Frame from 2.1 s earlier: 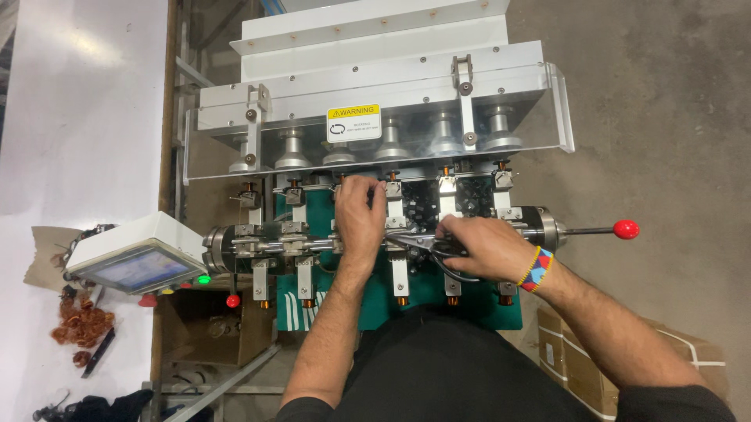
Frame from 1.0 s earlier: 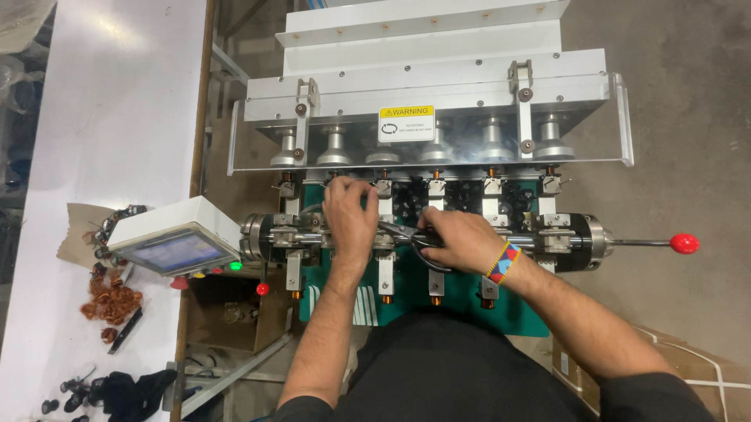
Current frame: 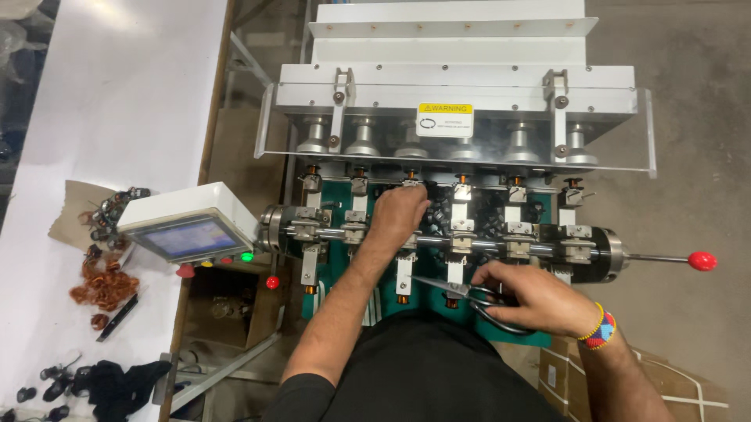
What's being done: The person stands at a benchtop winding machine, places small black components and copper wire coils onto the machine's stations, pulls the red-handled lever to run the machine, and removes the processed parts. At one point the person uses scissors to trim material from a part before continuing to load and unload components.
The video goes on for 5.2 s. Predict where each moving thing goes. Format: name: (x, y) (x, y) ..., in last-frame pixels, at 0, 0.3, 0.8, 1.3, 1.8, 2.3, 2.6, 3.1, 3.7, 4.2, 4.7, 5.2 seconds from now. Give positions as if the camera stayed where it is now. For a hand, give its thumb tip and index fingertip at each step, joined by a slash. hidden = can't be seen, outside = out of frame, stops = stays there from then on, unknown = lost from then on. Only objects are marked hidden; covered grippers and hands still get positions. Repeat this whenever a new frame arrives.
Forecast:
black-handled scissors: (472, 294) (400, 224) (417, 294) (370, 234) (349, 258) (478, 333) hidden hidden hidden hidden hidden hidden
copper coil on black bobbin: (560, 314) (560, 314) (560, 314) (560, 314) (560, 314) (560, 314) (560, 314) (560, 314) (560, 314) (503, 367) (393, 330) (382, 340)
left hand: (427, 201)/(420, 199) (352, 189)/(346, 192) (371, 191)/(369, 192) (313, 180)/(307, 184) (311, 182)/(307, 183) (339, 195)/(337, 191) (347, 213)/(341, 211) (536, 310)/(571, 299) (528, 304)/(525, 312) (481, 367)/(488, 346) (394, 333)/(402, 312) (383, 339)/(391, 319)
right hand: (486, 313)/(475, 280) (413, 249)/(416, 214) (428, 306)/(420, 275) (378, 259)/(382, 219) (359, 268)/(356, 241) (469, 332)/(478, 321) (496, 255)/(507, 245) (452, 344)/(450, 325) (555, 317)/(537, 306) (499, 334)/(490, 360) (411, 360)/(402, 364) (374, 362)/(376, 358)

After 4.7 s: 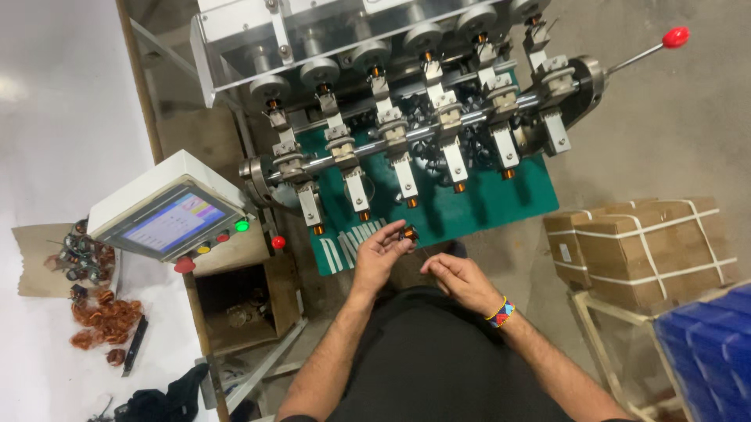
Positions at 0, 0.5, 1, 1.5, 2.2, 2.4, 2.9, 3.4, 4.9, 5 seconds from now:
copper coil on black bobbin: (408, 233) (402, 250) (368, 275) (384, 255) (375, 250) (381, 258) (379, 259) (425, 251) (477, 184) (477, 184)
copper coil on black bobbin: (509, 173) (509, 173) (509, 173) (509, 173) (509, 173) (509, 173) (509, 173) (509, 173) (408, 268) (401, 264)
white tape strip: (388, 236) (388, 236) (388, 236) (404, 276) (392, 262) (380, 260) (389, 252) hidden hidden hidden
left hand: (409, 247)/(409, 227) (401, 258)/(401, 240) (368, 285)/(361, 271) (389, 266)/(376, 249) (382, 258)/(381, 240) (375, 263)/(382, 249) (379, 271)/(378, 238) (424, 250)/(415, 237) (407, 276)/(409, 253) (405, 275)/(407, 252)
right hand: (434, 263)/(427, 272) (400, 278)/(401, 276) (381, 226)/(378, 213) (405, 271)/(399, 259) (406, 280)/(407, 281) (403, 266)/(406, 262) (397, 254)/(396, 244) (434, 256)/(431, 243) (421, 250)/(416, 240) (411, 248)/(397, 239)

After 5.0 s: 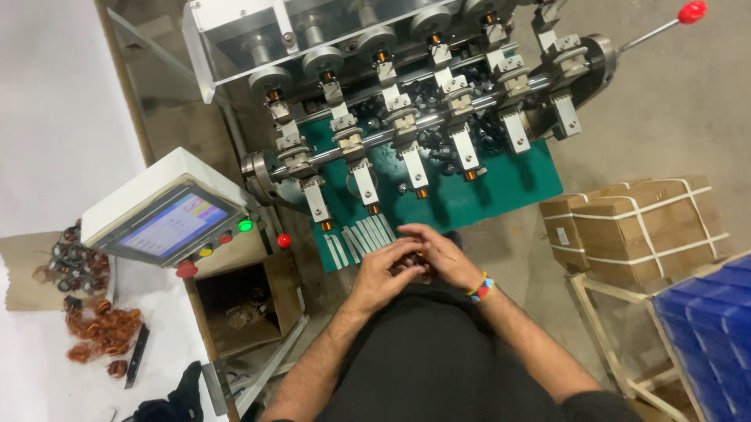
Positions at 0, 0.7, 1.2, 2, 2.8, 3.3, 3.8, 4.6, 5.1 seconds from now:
copper coil on black bobbin: (418, 257) (423, 220) (437, 225) (361, 263) (436, 229) (463, 224) (473, 233) hidden hidden
copper coil on black bobbin: (469, 176) (469, 176) (469, 176) (469, 176) (469, 176) (469, 176) (469, 176) (453, 215) (435, 242)
white tape strip: (387, 229) (387, 229) (387, 229) (387, 229) (434, 240) (449, 224) hidden hidden hidden
left hand: (417, 267)/(418, 243) (421, 234)/(417, 215) (428, 238)/(419, 221) (369, 274)/(360, 258) (430, 240)/(429, 222) (454, 239)/(447, 217) (465, 239)/(444, 222) (433, 259)/(429, 238) (427, 258)/(431, 234)
right hand: (425, 239)/(409, 231) (440, 251)/(437, 258) (440, 256)/(441, 260) (384, 237)/(383, 235) (443, 256)/(443, 259) (473, 211)/(470, 203) (474, 239)/(469, 230) (456, 202)/(449, 221) (435, 229)/(416, 235)

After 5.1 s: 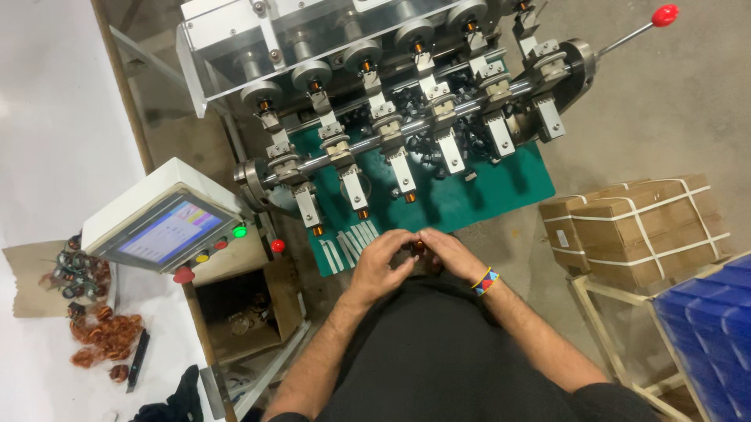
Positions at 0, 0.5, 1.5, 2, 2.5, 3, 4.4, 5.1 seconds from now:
copper coil on black bobbin: (419, 245) (423, 208) (438, 217) (347, 259) (352, 255) (441, 223) (485, 187) hidden
copper coil on black bobbin: (411, 197) (411, 197) (411, 197) (411, 197) (411, 197) (411, 197) (411, 197) (419, 259)
white tape strip: (375, 237) (375, 237) (375, 237) (375, 237) (382, 281) (444, 247) hidden hidden
left hand: (415, 261)/(418, 237) (416, 220)/(409, 199) (430, 232)/(420, 216) (354, 269)/(344, 258) (363, 265)/(354, 252) (433, 240)/(433, 217) (435, 259)/(421, 247) (408, 272)/(413, 250)
right hand: (425, 233)/(407, 239) (443, 233)/(435, 240) (447, 248)/(444, 249) (379, 234)/(378, 217) (384, 275)/(381, 266) (438, 237)/(437, 221) (473, 194)/(471, 187) (426, 245)/(426, 270)

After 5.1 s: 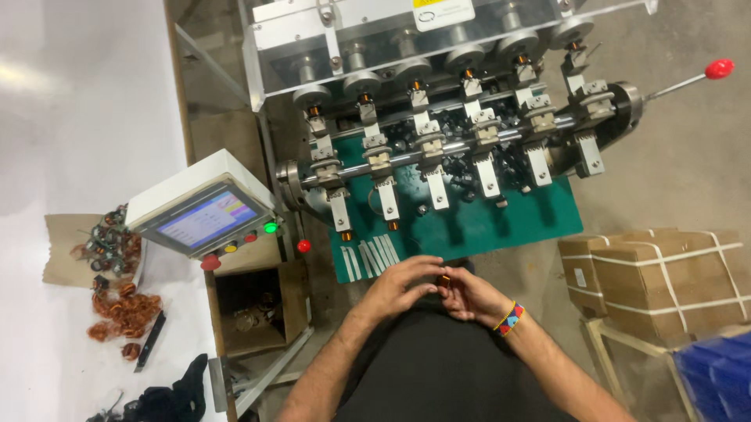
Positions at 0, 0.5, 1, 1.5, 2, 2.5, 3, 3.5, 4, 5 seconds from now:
copper coil on black bobbin: (446, 278) (475, 273) (484, 270) (470, 268) (390, 261) (362, 282) (428, 254) (460, 245) (435, 256) (482, 247)
white tape strip: (392, 250) (392, 250) (392, 250) (392, 250) (392, 250) (392, 250) (429, 258) (461, 257) (433, 258) hidden
left hand: (432, 289)/(440, 268) (467, 283)/(466, 262) (468, 274)/(467, 256) (460, 281)/(456, 263) (393, 272)/(384, 259) (369, 291)/(359, 277) (427, 270)/(420, 246) (457, 259)/(454, 241) (435, 278)/(430, 245) (410, 230)/(399, 227)
right hand: (449, 266)/(448, 291) (479, 247)/(463, 245) (480, 254)/(474, 256) (474, 262)/(472, 260) (410, 277)/(412, 276) (391, 242)/(388, 240) (431, 263)/(430, 246) (476, 269)/(475, 270) (457, 252)/(453, 243) (477, 244)/(479, 240)

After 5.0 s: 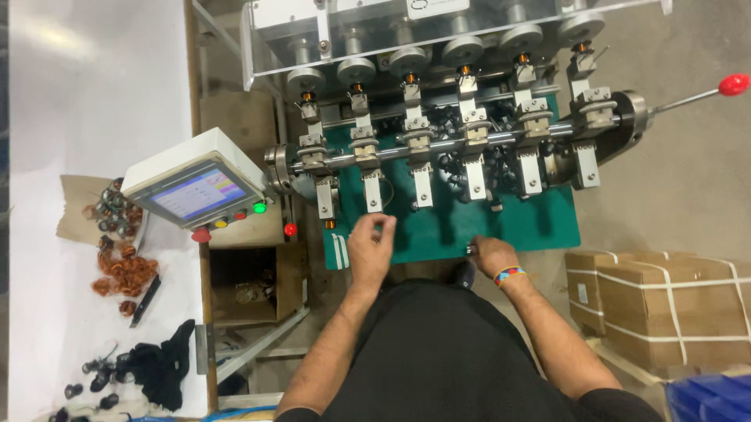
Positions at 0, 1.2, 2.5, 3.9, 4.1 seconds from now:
copper coil on black bobbin: (378, 227) (394, 263) (348, 281) (435, 244) (431, 240)
white tape strip: (375, 243) (375, 243) (375, 243) (458, 237) (435, 229)
left hand: (396, 224)/(387, 220) (393, 276)/(397, 252) (355, 288)/(345, 274) (427, 255)/(432, 236) (428, 253)/(428, 234)
right hand: (469, 246)/(472, 242) (409, 246)/(416, 270) (381, 248)/(382, 229) (451, 246)/(441, 269) (447, 262)/(448, 278)

